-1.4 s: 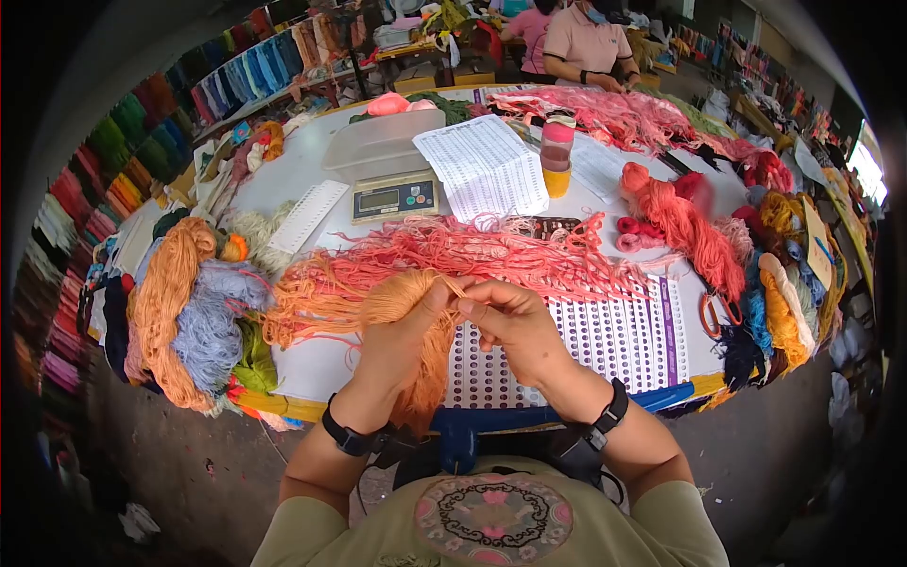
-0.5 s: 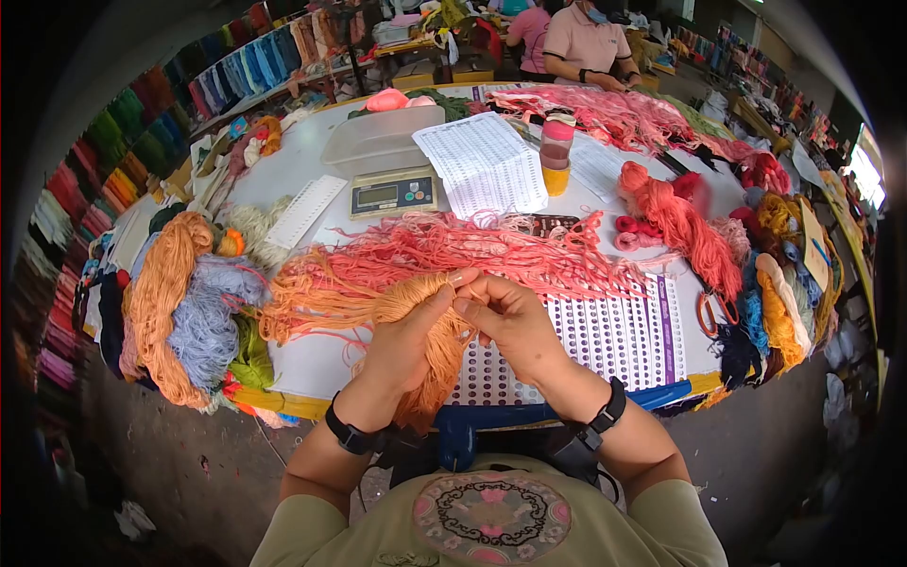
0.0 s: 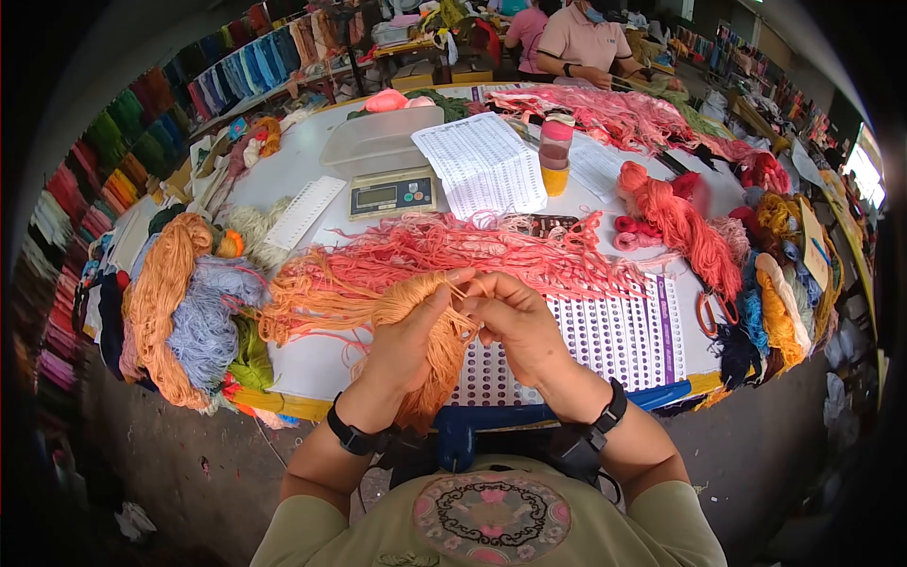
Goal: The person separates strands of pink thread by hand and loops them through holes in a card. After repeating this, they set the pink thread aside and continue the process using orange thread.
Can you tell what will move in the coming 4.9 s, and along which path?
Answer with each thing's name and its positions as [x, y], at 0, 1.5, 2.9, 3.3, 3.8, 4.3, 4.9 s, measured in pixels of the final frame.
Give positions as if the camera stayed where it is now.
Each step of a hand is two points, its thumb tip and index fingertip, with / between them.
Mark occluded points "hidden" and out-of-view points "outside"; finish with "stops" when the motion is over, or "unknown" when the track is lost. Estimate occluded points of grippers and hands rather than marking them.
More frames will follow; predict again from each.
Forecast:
orange thread skein: [422, 319] [291, 357] [380, 316] [371, 316] [383, 325] [311, 312] [410, 307]
orange thread strands: hidden [581, 339] [600, 315] [591, 317] [592, 316] [392, 289] hidden
left hand: [444, 288]/[465, 273] [155, 235]/[169, 220] [475, 309]/[473, 319] [458, 299]/[460, 304] [473, 327]/[475, 326] [284, 249]/[291, 255] [470, 271]/[504, 263]
right hand: [471, 300]/[471, 299] [711, 264]/[711, 264] [494, 305]/[499, 300] [492, 307]/[494, 302] [484, 319]/[488, 304] [490, 319]/[497, 299] [491, 300]/[487, 296]

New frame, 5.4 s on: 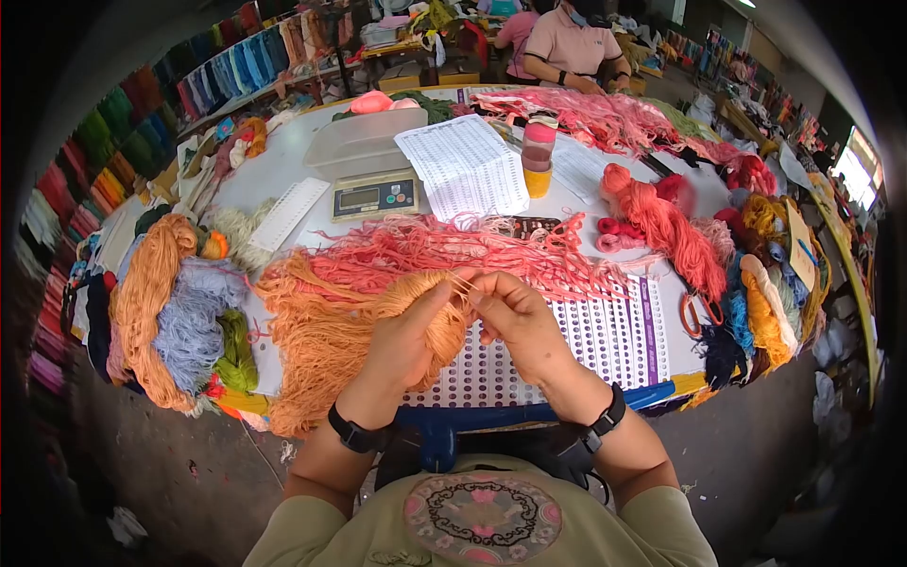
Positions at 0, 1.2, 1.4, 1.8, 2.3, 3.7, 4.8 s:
orange thread skein: [380, 315] [386, 315] [384, 316] [361, 328] [323, 307] [374, 306] [347, 292]
orange thread strands: hidden hidden hidden [555, 285] [530, 305] [577, 314] [414, 301]
left hand: [442, 281]/[470, 272] [447, 283]/[481, 271] [448, 284]/[477, 273] [306, 265]/[314, 265] [315, 239]/[327, 231] [451, 291]/[453, 298] [349, 252]/[368, 249]
right hand: [475, 294]/[469, 296] [468, 300]/[464, 299] [473, 296]/[469, 292] [654, 255]/[643, 259] [643, 238]/[633, 224] [488, 310]/[489, 302] [476, 310]/[483, 292]

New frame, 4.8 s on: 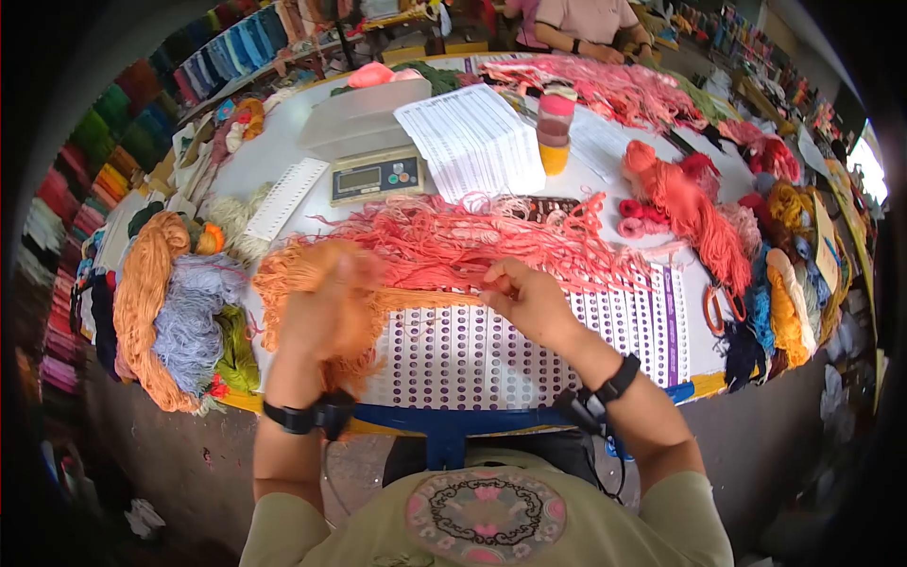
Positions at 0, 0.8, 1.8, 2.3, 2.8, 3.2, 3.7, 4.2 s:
orange thread skein: [340, 298] [384, 324] [389, 322] [374, 319] [325, 309] [390, 296] [395, 291] [402, 289]
orange thread strands: hidden hidden hidden [568, 278] [533, 305] [632, 307] [626, 306] [621, 310]
left hand: [339, 253]/[362, 246] [439, 285]/[475, 268] [465, 293]/[484, 277] [310, 257]/[318, 264] [300, 240]/[315, 224] [505, 309]/[500, 311] [485, 299]/[486, 306] [495, 290]/[506, 297]
right hand: [487, 308]/[495, 287] [483, 305]/[477, 304] [487, 295]/[481, 296] [667, 242]/[657, 246] [689, 252]/[682, 232] [525, 301]/[526, 298] stops

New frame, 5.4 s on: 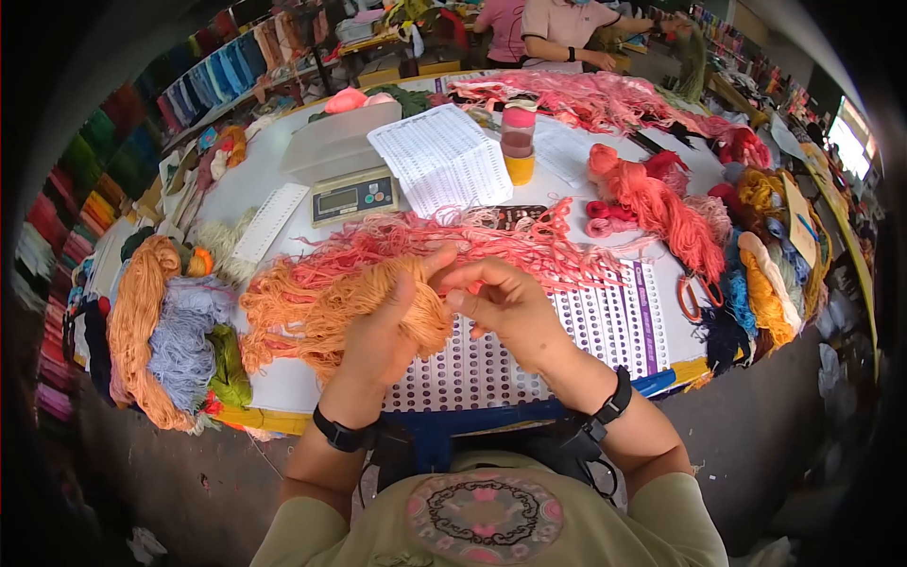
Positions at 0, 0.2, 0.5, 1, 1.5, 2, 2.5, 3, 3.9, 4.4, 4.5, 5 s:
orange thread skein: [376, 298] [376, 309] [364, 315] [364, 314] [370, 317] [373, 311] [375, 311] [347, 326] [379, 302] [387, 295] [381, 297] [397, 294]
orange thread strands: hidden hidden hidden hidden hidden hidden hidden [548, 279] [618, 309] [622, 308] [615, 312] [613, 312]
left hand: [396, 265]/[448, 250] [421, 279]/[462, 265] [428, 294]/[447, 286] [411, 285]/[443, 290] [419, 290]/[460, 281] [419, 283]/[451, 282] [444, 293]/[461, 281] [257, 277]/[266, 274] [497, 309]/[491, 317] [490, 307]/[488, 316] [467, 291]/[467, 296] [497, 301]/[506, 301]
right hand: [455, 295]/[450, 286] [455, 306]/[451, 304] [455, 303]/[451, 302] [453, 308]/[451, 310] [449, 310]/[446, 311] [467, 289]/[460, 293] [466, 298]/[462, 301] [671, 246]/[665, 248] [511, 301]/[512, 299] [510, 300]/[513, 293] [510, 304]/[514, 297] [505, 306]/[510, 302]

